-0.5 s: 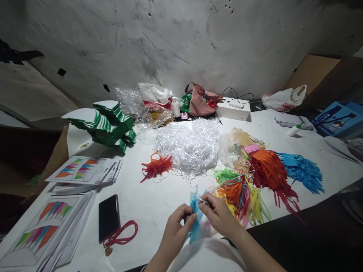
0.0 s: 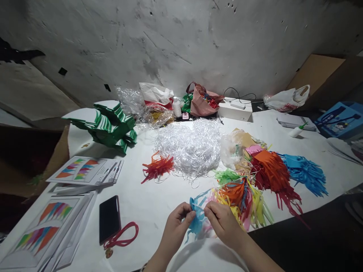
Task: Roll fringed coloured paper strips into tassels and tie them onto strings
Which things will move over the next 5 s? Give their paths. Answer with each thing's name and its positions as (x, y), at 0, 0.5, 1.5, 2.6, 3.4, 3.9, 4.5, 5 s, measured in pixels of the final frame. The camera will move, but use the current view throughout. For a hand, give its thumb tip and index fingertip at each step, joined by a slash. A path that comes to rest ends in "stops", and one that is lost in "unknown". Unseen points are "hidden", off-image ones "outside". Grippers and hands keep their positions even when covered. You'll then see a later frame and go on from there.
light blue paper tassel: (197, 216) (194, 216) (182, 195) (203, 198) (209, 192) (211, 205) (202, 203) (182, 210)
red paper tassel: (161, 168) (161, 168) (161, 168) (169, 178) (186, 198) (177, 197) (190, 217) (168, 219)
pink paper tassel: hidden hidden hidden (218, 209) (218, 209) (218, 209) (214, 211) (210, 215)
left hand: (194, 211)/(190, 218) (194, 205)/(196, 206) (150, 173)/(149, 169) (160, 188)/(161, 187) (178, 192)/(179, 190) (185, 198)/(184, 197) (194, 201)/(193, 203) (173, 198)/(172, 195)
right hand: (206, 210)/(209, 222) (197, 207)/(200, 215) (185, 186)/(187, 195) (210, 184)/(208, 188) (194, 208)/(192, 206) (219, 183)/(217, 186) (212, 196)/(206, 195) (211, 197)/(206, 199)

